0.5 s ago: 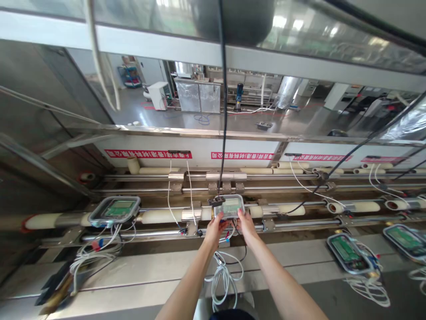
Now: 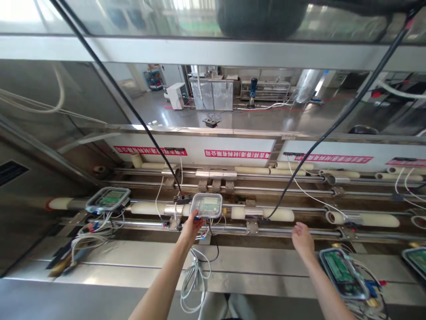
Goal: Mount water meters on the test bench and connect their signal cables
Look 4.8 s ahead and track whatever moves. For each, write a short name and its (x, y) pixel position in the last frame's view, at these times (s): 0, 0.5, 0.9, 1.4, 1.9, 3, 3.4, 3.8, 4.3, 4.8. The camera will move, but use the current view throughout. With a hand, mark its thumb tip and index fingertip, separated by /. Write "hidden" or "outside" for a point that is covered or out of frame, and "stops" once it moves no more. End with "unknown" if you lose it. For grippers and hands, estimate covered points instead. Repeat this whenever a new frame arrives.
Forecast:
water meter with clear cover and cables: (341, 271) (341, 271) (341, 271) (341, 271) (343, 267) (307, 206) (304, 204) (305, 206) (306, 204) (305, 201)
cream pipe spacer with metal sleeve: (262, 213) (256, 213) (254, 213) (253, 206) stops
cream pipe spacer with metal sleeve: (363, 219) (363, 219) (363, 219) (363, 219) (363, 219) (363, 219) (363, 219) (347, 213) (341, 212) (348, 208)
left hand: (198, 212)/(199, 213) (197, 212)/(199, 213) (198, 211)/(201, 213) (201, 255)/(201, 252) (320, 295)/(310, 296) (307, 213)/(303, 213) (304, 211)/(302, 212) (303, 212)/(303, 212) (304, 210)/(302, 211) (366, 267)/(347, 264)
right hand: (293, 230)/(292, 225) (290, 227)/(285, 214) (286, 228)/(283, 213) (355, 241)/(357, 242) (338, 244)/(348, 247) (324, 210)/(315, 211) (369, 213)/(364, 212) (391, 212)/(384, 216) (377, 213)/(371, 215) outside

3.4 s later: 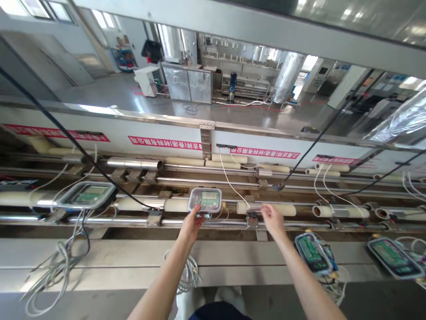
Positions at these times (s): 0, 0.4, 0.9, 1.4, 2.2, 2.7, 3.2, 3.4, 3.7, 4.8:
water meter with clear cover and cables: (313, 254) (313, 254) (313, 254) (313, 254) (313, 226) (302, 197) (298, 201) (295, 200) stops
cream pipe spacer with metal sleeve: (266, 209) (260, 209) (251, 207) (254, 203) stops
cream pipe spacer with metal sleeve: (341, 212) (341, 212) (341, 212) (341, 212) (341, 212) (341, 212) (341, 212) (341, 212) (333, 206) (334, 203)
left hand: (200, 207)/(200, 208) (199, 208)/(199, 208) (200, 206)/(200, 207) (233, 262)/(228, 259) (324, 283)/(321, 262) (305, 251)/(306, 244) (302, 207)/(301, 211) (299, 207)/(300, 208) (300, 208)/(300, 209) (307, 230)/(292, 225)
right hand: (262, 208)/(263, 207) (291, 207)/(288, 211) (279, 208)/(278, 210) (324, 228)/(325, 232) (332, 218)/(326, 221) (321, 201)/(315, 203) unknown

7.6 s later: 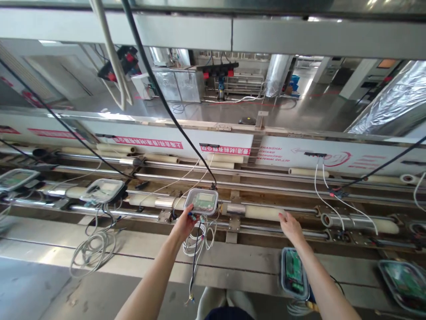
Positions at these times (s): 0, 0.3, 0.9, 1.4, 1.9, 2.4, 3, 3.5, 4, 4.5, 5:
water meter with clear cover and cables: (294, 273) (294, 273) (297, 259) (316, 207) (304, 209) (300, 207) (298, 207) (301, 207) (300, 202) stops
water meter with clear cover and cables: (403, 286) (403, 286) (403, 286) (403, 286) (403, 286) (403, 286) (403, 286) (403, 286) (403, 286) (407, 262) (413, 218)
cream pipe spacer with metal sleeve: (359, 224) (359, 224) (359, 224) (359, 224) (359, 224) (358, 218) (339, 217) (344, 215) (349, 213) stops
left hand: (194, 206)/(194, 208) (178, 222)/(175, 220) (294, 299)/(293, 306) (324, 216)/(315, 216) (302, 216)/(300, 215) (299, 213)/(298, 214) (299, 213)/(300, 216) (302, 213)/(302, 215) (331, 253)/(311, 247) outside outside
right hand: (281, 214)/(283, 213) (305, 237)/(308, 244) (310, 251)/(310, 253) (338, 216)/(328, 213) (326, 218)/(318, 212) (372, 213)/(369, 208) (383, 214)/(381, 223) unknown

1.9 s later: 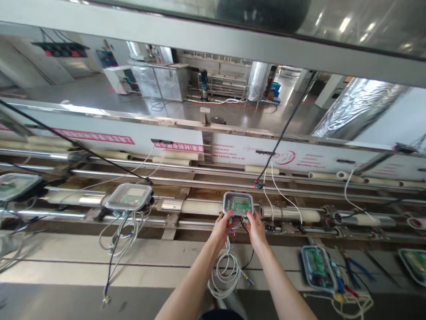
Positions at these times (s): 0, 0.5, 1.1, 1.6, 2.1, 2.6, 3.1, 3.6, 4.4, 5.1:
water meter with clear cover and cables: (318, 268) (318, 268) (318, 268) (318, 268) (318, 268) (326, 251) (337, 211) (332, 210) (328, 207) (331, 205)
cream pipe spacer with metal sleeve: (290, 214) (289, 213) (278, 213) (279, 210) stops
cream pipe spacer with metal sleeve: (366, 220) (366, 220) (366, 220) (366, 220) (366, 220) (366, 220) (366, 220) (366, 220) (358, 215) (353, 215)
left hand: (231, 211)/(231, 212) (230, 209)/(230, 211) (230, 210)/(230, 212) (232, 209)/(232, 211) (245, 246)/(234, 242) (352, 279)/(347, 286) (351, 220)/(339, 219) (337, 215)/(328, 215) (331, 213)/(327, 213) (353, 232)/(347, 231)
right hand: (249, 212)/(249, 207) (293, 207)/(295, 202) (310, 208)/(310, 217) unknown

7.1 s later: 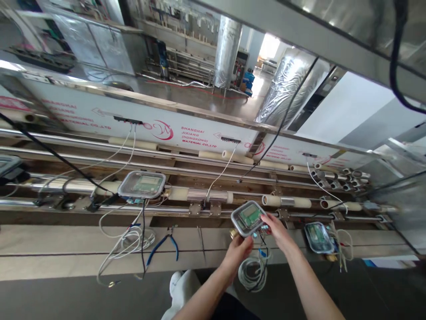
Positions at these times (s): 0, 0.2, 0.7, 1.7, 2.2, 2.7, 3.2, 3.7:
water meter with clear cover and cables: (248, 218) (256, 200) (251, 193) (250, 192) stops
water meter with clear cover and cables: (319, 237) (319, 237) (319, 237) (319, 237) (319, 237) (311, 234) (319, 211) (322, 200)
left hand: (251, 237)/(251, 237) (257, 206)/(255, 207) (249, 198)/(246, 198) (248, 197)/(245, 198) (267, 224)/(261, 232) (332, 208)/(332, 212) (350, 232)/(340, 238) (338, 203)/(332, 207)
right hand: (261, 216)/(259, 216) (269, 202)/(264, 198) (263, 197)/(257, 193) (299, 198)/(302, 197) (338, 225)/(334, 222) (319, 224)/(325, 224) (342, 209)/(332, 206) (341, 203)/(336, 203)

